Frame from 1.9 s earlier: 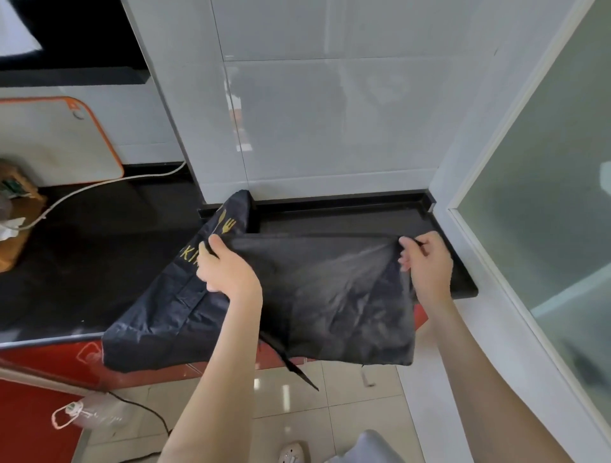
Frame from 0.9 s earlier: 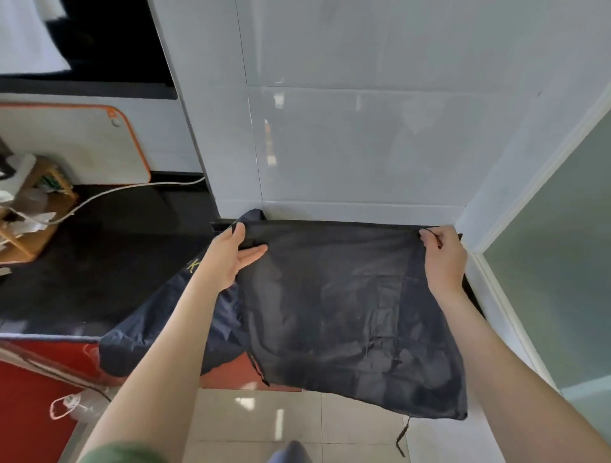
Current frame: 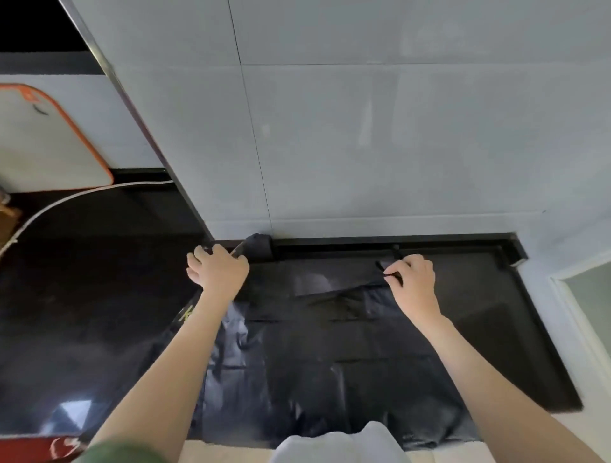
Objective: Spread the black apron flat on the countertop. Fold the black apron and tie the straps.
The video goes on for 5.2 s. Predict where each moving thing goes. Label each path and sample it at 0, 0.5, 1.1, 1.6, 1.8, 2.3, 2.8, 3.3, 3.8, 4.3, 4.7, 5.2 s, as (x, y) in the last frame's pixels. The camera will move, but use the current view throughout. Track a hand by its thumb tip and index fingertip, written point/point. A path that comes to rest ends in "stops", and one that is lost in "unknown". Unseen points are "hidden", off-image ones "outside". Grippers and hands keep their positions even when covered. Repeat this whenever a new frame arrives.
black apron with gold cutlery print: (329, 363) (356, 344) (361, 346) (356, 345) (346, 337) (361, 336) (378, 338) (358, 337) (354, 337) (372, 346) (370, 349) (374, 352)
left hand: (238, 259)/(224, 260) (360, 372)/(360, 304) (352, 367)/(358, 300) (364, 331)/(349, 283) (424, 350)/(396, 293) (415, 358)/(394, 295) (371, 282)/(364, 284) (267, 257)/(273, 281) (307, 261)/(280, 251) (326, 306)/(331, 289) (341, 322)/(336, 313) (318, 335)/(329, 312)
right hand: (390, 279)/(387, 277) (429, 318)/(437, 309) (452, 293)/(453, 303) (460, 321)/(476, 308) (470, 347)/(477, 343) (496, 306)/(522, 280) (424, 302)/(427, 280) (370, 240)/(374, 250) (385, 272)/(387, 260) (407, 293)/(402, 289) (393, 317)/(417, 284) (415, 304)/(421, 301)

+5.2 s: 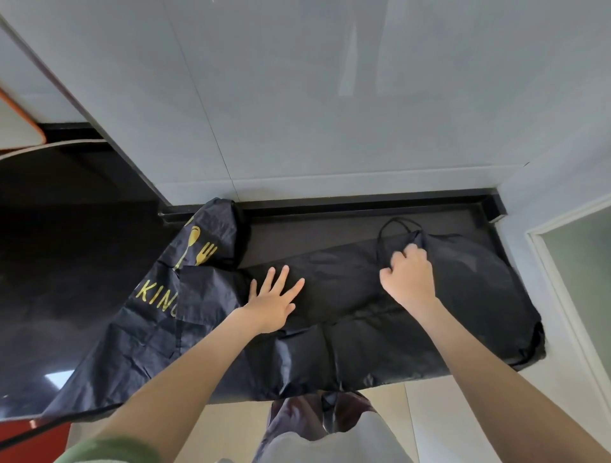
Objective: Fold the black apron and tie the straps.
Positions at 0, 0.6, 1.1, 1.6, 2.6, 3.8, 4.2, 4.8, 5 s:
black apron with gold cutlery print: (348, 315) (340, 316) (330, 297) (323, 291) (344, 303) (347, 316) (351, 294) (341, 276) (346, 278)
left hand: (290, 302)/(302, 277) (199, 260)/(172, 275) (172, 220)/(173, 238) (279, 290)/(272, 252) (182, 356)/(159, 353) (188, 343)/(203, 328) (163, 342)/(181, 324) (289, 293)/(279, 260) (323, 298)/(318, 256)
right hand: (390, 265)/(396, 262) (328, 259)/(327, 257) (340, 222)/(338, 219) (313, 262)/(311, 235) (299, 355)/(295, 327) (329, 369)/(317, 337) (392, 326)/(391, 311) (373, 302)/(382, 284) (377, 300)/(384, 278)

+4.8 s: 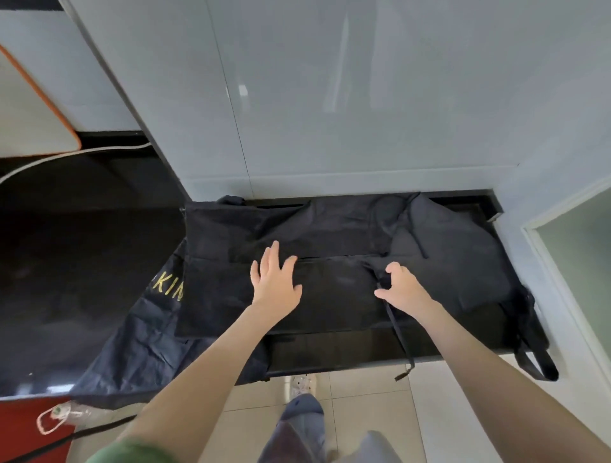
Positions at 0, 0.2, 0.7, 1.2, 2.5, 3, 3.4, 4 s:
black apron with gold cutlery print: (348, 265) (353, 269) (343, 278) (328, 286) (322, 285) (321, 285) (328, 276) (327, 275)
left hand: (300, 280)/(291, 250) (332, 286)/(327, 248) (317, 307)/(329, 250) (354, 290)/(340, 235) (341, 288)/(377, 259) (395, 267)/(386, 228) (383, 288)/(399, 245) (397, 280)/(401, 254)
right hand: (379, 291)/(388, 275) (383, 290)/(390, 270) (438, 257)/(442, 248) (382, 271)/(362, 244) (471, 283)/(484, 280) (478, 248)/(476, 254) (485, 244)/(489, 209) (474, 236)/(504, 215)

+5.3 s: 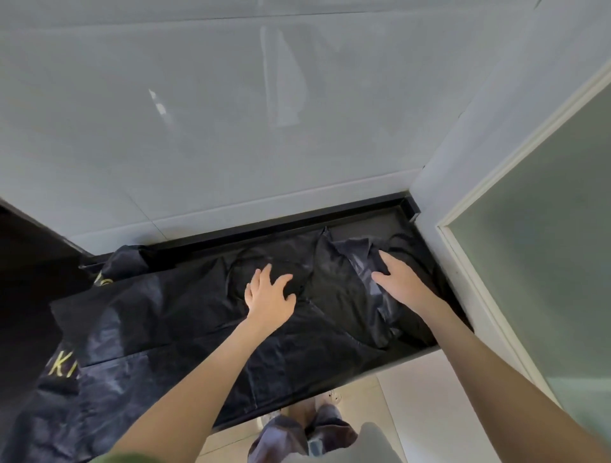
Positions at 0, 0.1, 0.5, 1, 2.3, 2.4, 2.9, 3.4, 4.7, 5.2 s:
black apron with gold cutlery print: (239, 320) (239, 321) (229, 329) (219, 338) (207, 335) (209, 333) (242, 341) (290, 329) (312, 316) (300, 329)
left hand: (292, 291)/(290, 273) (310, 279)/(310, 281) (290, 286)/(287, 279) (272, 294)/(265, 300) (302, 331)/(307, 299) (310, 333)/(314, 295) (302, 280)/(291, 291) (325, 234)/(316, 239) (284, 256)/(270, 249) (281, 281)/(283, 274)
right hand: (372, 271)/(373, 250) (356, 279)/(354, 251) (344, 287)/(329, 268) (369, 290)/(374, 291) (346, 343)/(338, 312) (349, 334)/(352, 317) (408, 321)/(409, 334) (408, 294)/(421, 298) (365, 289)/(374, 267) (311, 288)/(290, 250)

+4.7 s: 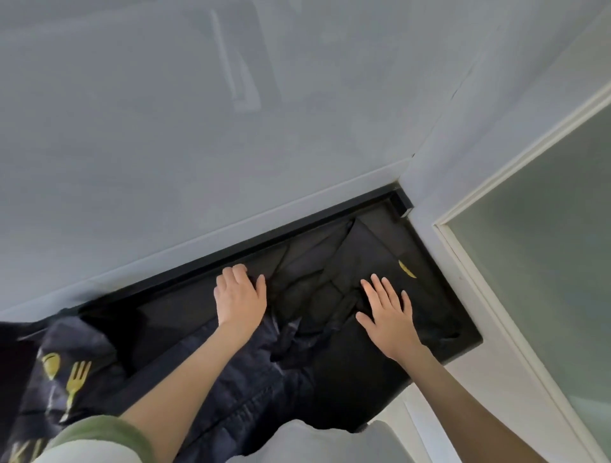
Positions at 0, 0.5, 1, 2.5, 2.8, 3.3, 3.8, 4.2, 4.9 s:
black apron with gold cutlery print: (301, 348) (288, 372) (288, 354) (275, 332) (278, 333) (267, 331) (258, 332) (264, 332) (264, 339)
left hand: (261, 282)/(244, 276) (259, 317)/(263, 305) (194, 296)/(201, 281) (293, 358)/(293, 309) (289, 277)/(286, 267) (283, 261)/(284, 252) (284, 265)/(286, 257) stops
right hand: (358, 308)/(366, 278) (295, 319)/(264, 283) (321, 276)/(314, 269) (331, 317)/(331, 310) (346, 308)/(338, 293) (327, 335)/(323, 330) (294, 319)/(278, 307) (314, 318)/(307, 316) (324, 295)/(317, 272)

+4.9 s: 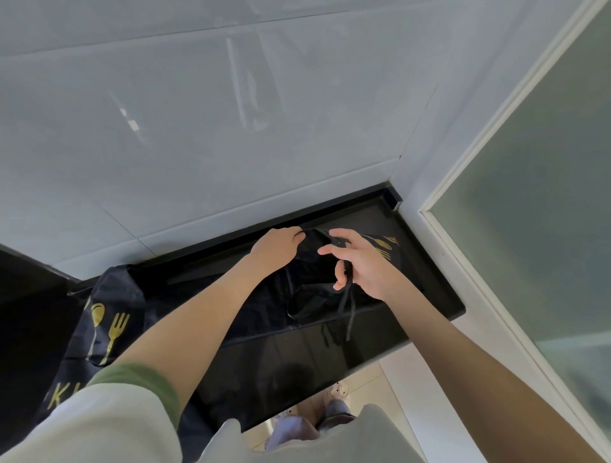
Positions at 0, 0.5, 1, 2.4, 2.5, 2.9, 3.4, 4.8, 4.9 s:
black apron with gold cutlery print: (282, 291) (284, 293) (287, 294) (286, 288) (285, 287) (286, 284) (285, 280) (302, 285) (302, 286)
left hand: (301, 231)/(301, 231) (315, 270)/(323, 265) (311, 242)/(314, 238) (318, 242)/(311, 248) (317, 239)/(307, 239) (375, 289)/(375, 257) (376, 284)/(389, 260) (324, 277)/(317, 253) (315, 279)/(308, 257)
right hand: (333, 248)/(327, 234) (349, 302)/(353, 300) (375, 258)/(365, 256) (400, 245)/(400, 252) (394, 249)/(396, 253) (399, 268)/(405, 266) (408, 279)/(408, 279) (344, 274)/(347, 257) (346, 273)/(348, 258)

